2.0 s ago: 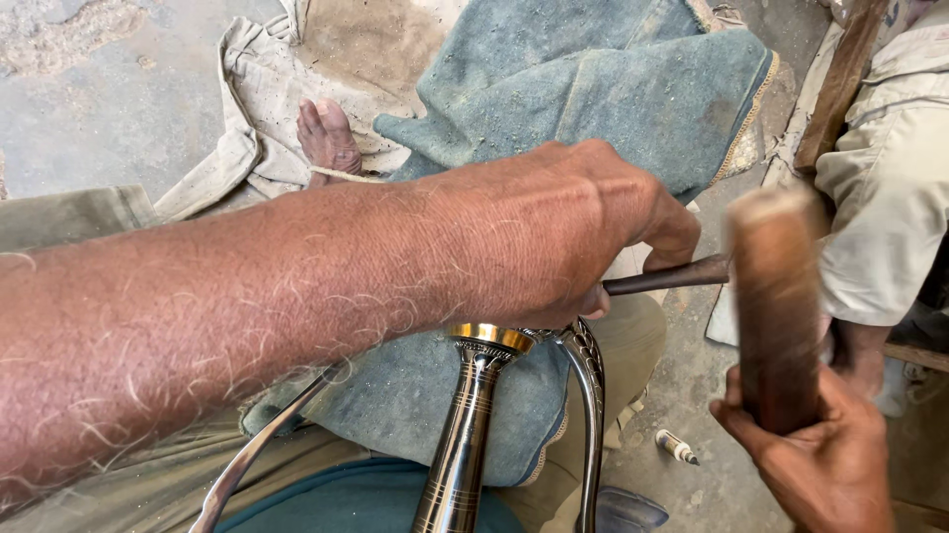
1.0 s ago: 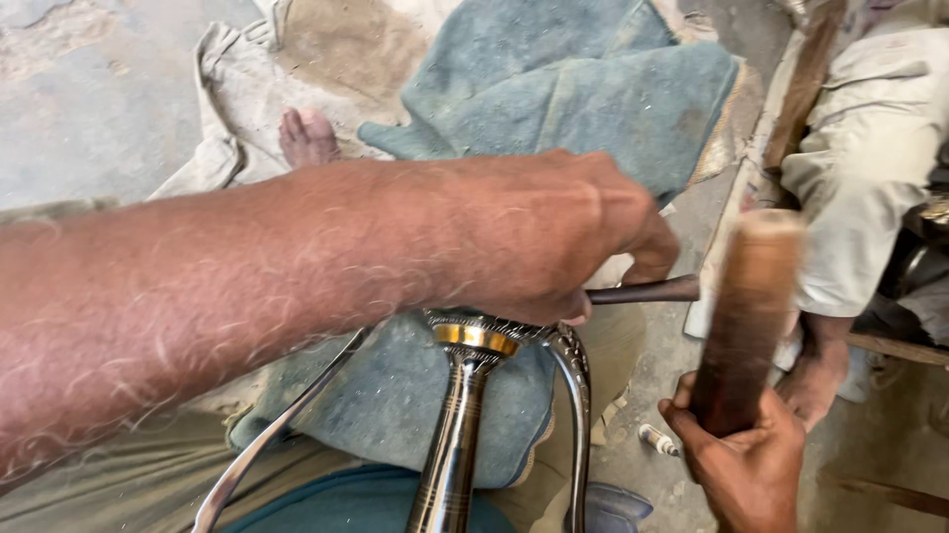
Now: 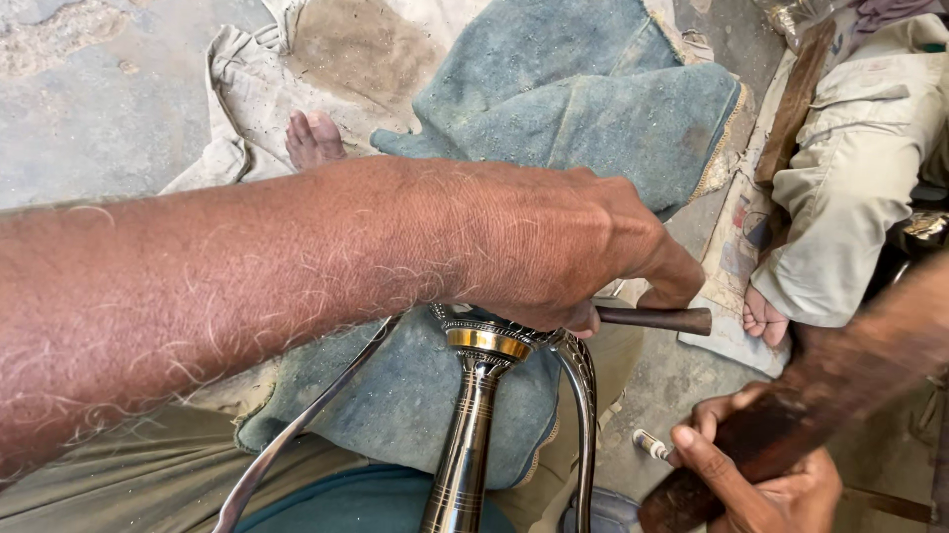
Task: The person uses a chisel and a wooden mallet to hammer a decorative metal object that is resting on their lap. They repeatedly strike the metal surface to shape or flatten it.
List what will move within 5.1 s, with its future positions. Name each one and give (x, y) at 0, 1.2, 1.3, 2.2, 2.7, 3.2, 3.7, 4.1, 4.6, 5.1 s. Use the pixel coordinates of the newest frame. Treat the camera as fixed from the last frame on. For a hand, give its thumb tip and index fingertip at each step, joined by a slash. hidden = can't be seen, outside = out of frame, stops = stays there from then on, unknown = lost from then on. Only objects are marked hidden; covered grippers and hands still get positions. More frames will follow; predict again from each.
dark metal chisel: (641, 317) (647, 324) (654, 322) (643, 330) (644, 332) (641, 324) (636, 326) (535, 244) (557, 361) (632, 307)
wooden mallet stick: (808, 403) (808, 406) (823, 453) (812, 422) (845, 441) (839, 465) (762, 404) (789, 430) (595, 403) (686, 401)
ornate metal ewer with gold band: (488, 345) (488, 345) (488, 345) (488, 345) (488, 345) (488, 345) (488, 345) (488, 345) (500, 381) (500, 354)
left hand: (593, 345)/(689, 305) (592, 344)/(686, 313) (602, 347)/(701, 307) (590, 349)/(686, 328) (585, 340)/(673, 329) (589, 347)/(687, 330) (585, 348)/(684, 329) (536, 292)/(612, 212) (571, 416)/(571, 371) (578, 317)/(646, 279)
right hand: (695, 440)/(742, 405) (700, 442)/(716, 436) (692, 443)/(701, 440) (690, 447)/(708, 449) (705, 453)/(731, 449) (695, 456)/(719, 457) (686, 443)/(714, 435) (653, 452)/(679, 441) (532, 436)/(546, 420) (613, 445)/(653, 401)

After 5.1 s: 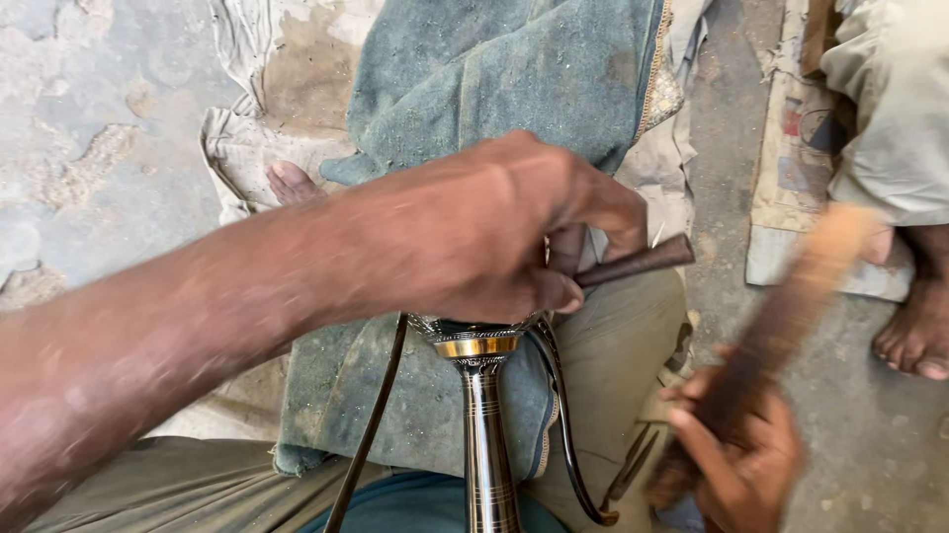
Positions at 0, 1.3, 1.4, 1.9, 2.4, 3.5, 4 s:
dark metal chisel: (626, 266) (597, 321) (593, 321) (601, 322) (603, 319) (607, 320) (609, 311)
wooden mallet stick: (759, 352) (703, 425) (664, 418) (769, 431) (792, 449) (735, 425) (769, 423)
left hand: (566, 291)/(638, 231) (562, 325)/(619, 318) (563, 325)/(622, 318) (568, 327)/(628, 320) (562, 328)/(621, 323) (568, 328)/(632, 324) (559, 322)/(626, 315)
right hand: (681, 416)/(720, 359) (610, 476)/(637, 455) (608, 488)/(633, 453) (630, 479)/(666, 463) (650, 470)/(691, 457) (657, 490)/(677, 481) (638, 481)/(665, 464)

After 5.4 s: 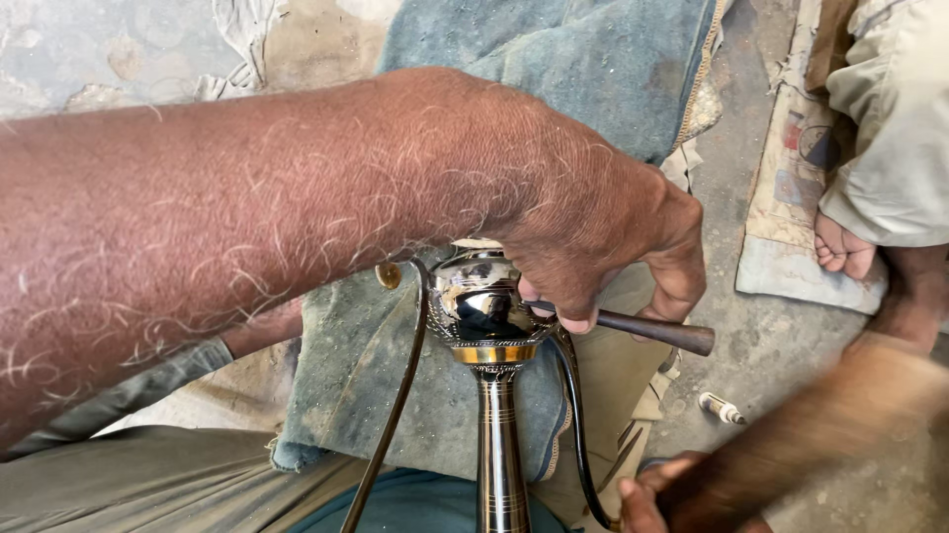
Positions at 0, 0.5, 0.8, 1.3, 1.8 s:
dark metal chisel: (627, 324) (622, 321) (628, 317) (630, 316) (630, 305)
wooden mallet stick: (793, 441) (711, 418) (815, 458) (833, 461) (856, 468)
right hand: (637, 471)/(666, 462) (638, 489)/(658, 479) (661, 479)/(699, 467) (665, 469)/(699, 460) (673, 471)/(691, 456)

